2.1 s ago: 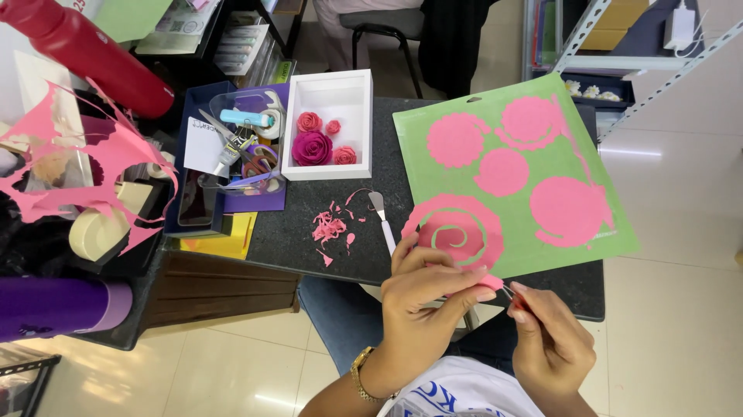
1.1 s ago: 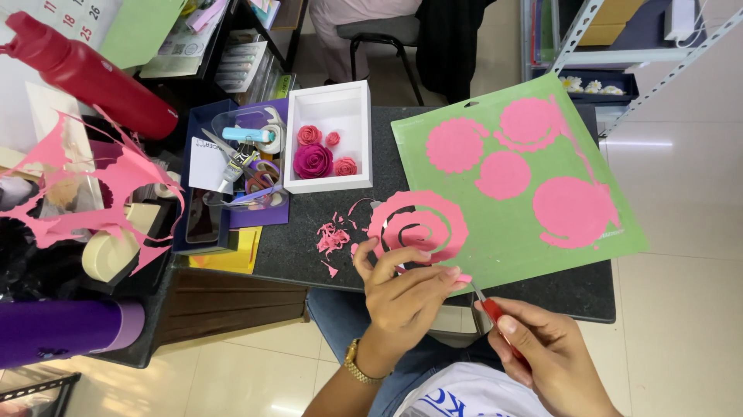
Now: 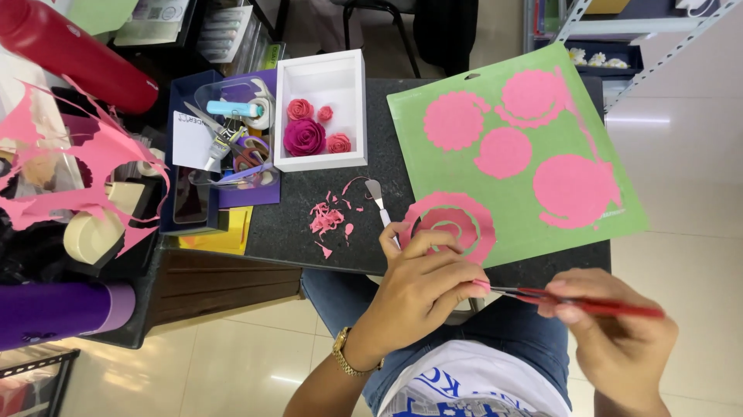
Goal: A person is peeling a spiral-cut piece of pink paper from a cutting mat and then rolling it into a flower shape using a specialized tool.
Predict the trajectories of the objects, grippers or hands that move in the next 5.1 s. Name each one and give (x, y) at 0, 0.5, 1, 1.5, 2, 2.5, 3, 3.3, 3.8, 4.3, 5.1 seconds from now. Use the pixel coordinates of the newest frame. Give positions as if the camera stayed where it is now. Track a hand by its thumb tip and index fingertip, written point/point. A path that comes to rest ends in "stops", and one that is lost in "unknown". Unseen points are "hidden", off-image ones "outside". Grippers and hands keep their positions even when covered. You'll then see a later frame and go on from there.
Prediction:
pink spiral-cut paper: (449, 232) (459, 231) (462, 225) (455, 216) (451, 203) (438, 217) (441, 214) (429, 214) (432, 208) (435, 211) (455, 215)
red-handled tweezers: (575, 303) (551, 284) (552, 278) (514, 287) (516, 289) (503, 292) (509, 286) (498, 286) (509, 325) (503, 297) (504, 299)
left hand: (481, 282)/(483, 284) (488, 293)/(495, 281) (486, 280)/(499, 272) (478, 274)/(477, 255) (482, 274)/(481, 262) (473, 271)/(473, 267) (476, 263)/(474, 260) (466, 254)/(469, 257) (452, 255)/(464, 259) (466, 258)/(471, 258) (469, 264)/(480, 270)
right hand: (558, 305)/(554, 289) (563, 282)/(545, 277) (566, 273)/(546, 272) (532, 288)/(527, 292) (533, 291)/(533, 299) (505, 300)/(499, 280) (504, 291)/(509, 266) (499, 297)/(491, 274) (503, 299)/(472, 307) (483, 317)/(484, 289) (505, 311)/(473, 288)

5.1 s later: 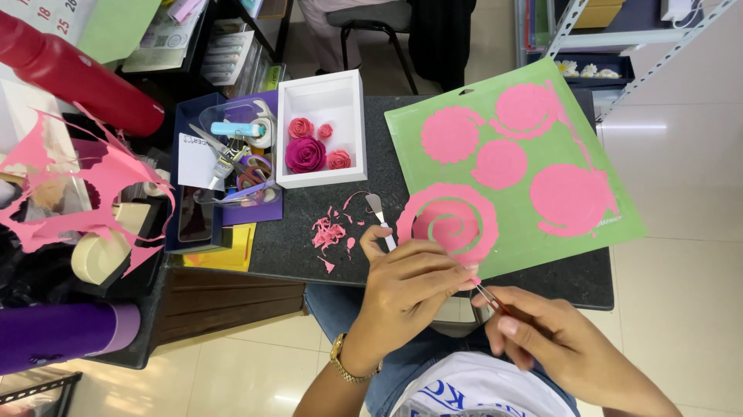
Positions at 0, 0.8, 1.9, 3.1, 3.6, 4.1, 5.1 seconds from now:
pink spiral-cut paper: (447, 227) (468, 233) (424, 239) (481, 242) (444, 232) (421, 237) (447, 222)
red-handled tweezers: (499, 308) (519, 319) (493, 307) (525, 330) (503, 317) (497, 342) (497, 284)
left hand: (462, 274)/(473, 279) (468, 292)/(476, 286) (465, 280)/(464, 275) (470, 297)/(481, 294) (464, 294)/(471, 281) (460, 280)/(460, 275) (462, 261)/(473, 264)
right hand: (501, 320)/(469, 298) (491, 324)/(498, 305) (501, 304)/(476, 304) (495, 338)/(487, 326) (486, 323)/(493, 304) (489, 307)/(473, 322) (493, 290)/(500, 284)

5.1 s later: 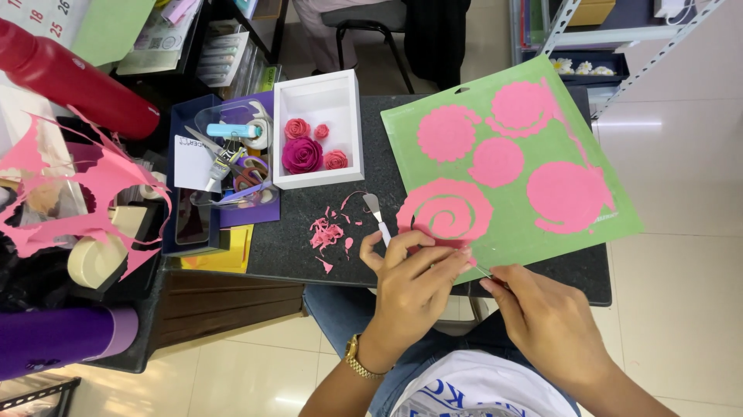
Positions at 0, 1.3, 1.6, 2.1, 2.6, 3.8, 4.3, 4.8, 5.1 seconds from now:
pink spiral-cut paper: (443, 218) (435, 217) (423, 215) (399, 231) (423, 214) (454, 224) (445, 229) (431, 223) (424, 223)
red-handled tweezers: (495, 279) (481, 292) (476, 307) (486, 287) (487, 290) (499, 304) (489, 309) (467, 306) (470, 297)
left hand: (459, 257)/(469, 260) (455, 270)/(462, 263) (443, 259)/(457, 251) (452, 257)/(446, 253) (451, 260)/(454, 256) (454, 274)/(463, 266) (459, 280)/(461, 265) (453, 267)/(456, 253) (453, 264)/(457, 256)
right hand: (490, 286)/(497, 280) (478, 289)/(457, 297) (477, 279)/(467, 289) (473, 286)/(467, 271) (469, 294)/(473, 281) (482, 306)/(470, 287) (484, 309)/(467, 298) (475, 287)/(448, 287) (471, 296)/(466, 288)

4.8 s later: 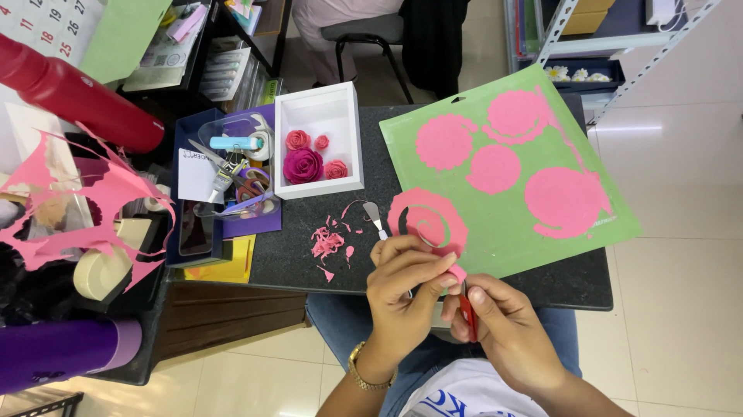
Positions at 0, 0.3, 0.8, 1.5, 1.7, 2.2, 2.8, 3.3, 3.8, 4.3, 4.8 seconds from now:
pink spiral-cut paper: (428, 228) (422, 229) (420, 231) (434, 255) (438, 257) (451, 256) (454, 298) (413, 291) (406, 281) (425, 278) (401, 286)
red-handled tweezers: (467, 310) (470, 301) (479, 315) (491, 306) (492, 314) (491, 315) (500, 363) (482, 335) (477, 325) (483, 327) (474, 329)
left hand: (452, 271)/(454, 257) (452, 268)/(455, 260) (451, 269)/(458, 264) (468, 277)/(472, 276) (470, 283)/(475, 285) (471, 299)/(477, 302) (457, 344)/(461, 332) (447, 332)/(447, 320) (445, 307)/(451, 304) (446, 318)/(448, 306) (428, 314)/(441, 313)
right hand: (474, 291)/(448, 292) (470, 300)/(465, 292) (476, 294)/(461, 295) (470, 312)/(458, 295) (475, 312)/(468, 299) (488, 326)/(482, 316) (477, 370)/(482, 363) (477, 345)/(476, 326) (485, 331)/(469, 310) (484, 335)/(481, 317) (483, 340)/(469, 320)

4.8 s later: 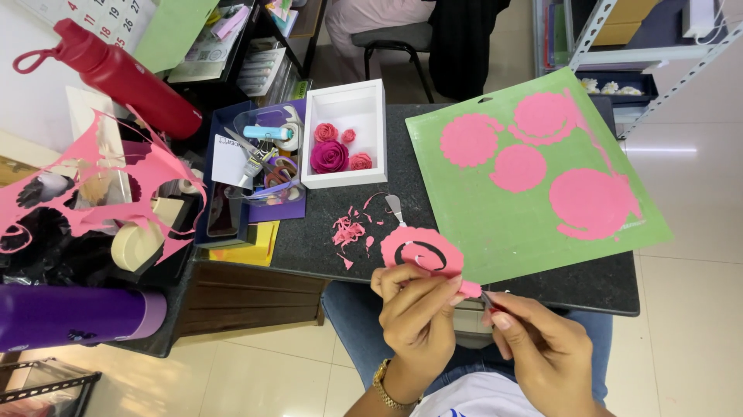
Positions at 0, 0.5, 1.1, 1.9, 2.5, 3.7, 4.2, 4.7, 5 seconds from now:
pink spiral-cut paper: (423, 256) (418, 234) (419, 178) (470, 217) (453, 213) (469, 216) (484, 215) (482, 213) (472, 210)
red-handled tweezers: (492, 308) (497, 315) (480, 236) (521, 279) (502, 281) (521, 278) (532, 280) (521, 279) (514, 290)
left hand: (447, 284)/(461, 283) (446, 261)/(459, 257) (444, 209)/(448, 213) (475, 258)/(482, 250) (478, 245)/(478, 239) (483, 249)/(497, 253) (489, 250)/(497, 257) (493, 247)/(496, 240) (494, 245)/(494, 237)
right hand: (500, 319)/(488, 299) (489, 289)/(461, 290) (474, 245)/(476, 235) (502, 284)/(509, 266) (483, 277)/(490, 255) (506, 281)/(517, 281) (513, 284)/(509, 284) (523, 277)/(504, 284) (517, 269)/(492, 289)

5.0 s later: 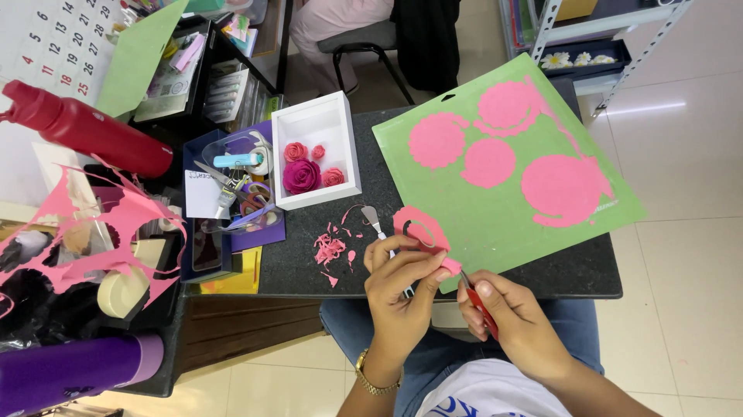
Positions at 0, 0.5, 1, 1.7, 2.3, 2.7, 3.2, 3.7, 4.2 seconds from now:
pink spiral-cut paper: (423, 234) (426, 232) (414, 238) (402, 243) (414, 240) (436, 250) (431, 247) (412, 244) (410, 252)
red-handled tweezers: (479, 305) (478, 284) (477, 279) (479, 275) (496, 280) (508, 303) (484, 303) (475, 320) (474, 292)
left hand: (448, 267)/(447, 259) (451, 263)/(452, 253) (444, 267)/(445, 258) (435, 259)/(436, 253) (443, 264)/(448, 263) (447, 283)/(450, 279) (442, 283)/(442, 274) (432, 273)/(434, 269) (425, 272)/(436, 276)
right hand: (479, 283)/(459, 304) (479, 298)/(480, 285) (478, 288)/(474, 279) (471, 280)/(469, 263) (483, 287)/(492, 282) (478, 317)/(473, 301) (475, 311)/(471, 301) (469, 291)/(451, 302) (461, 298)/(454, 299)

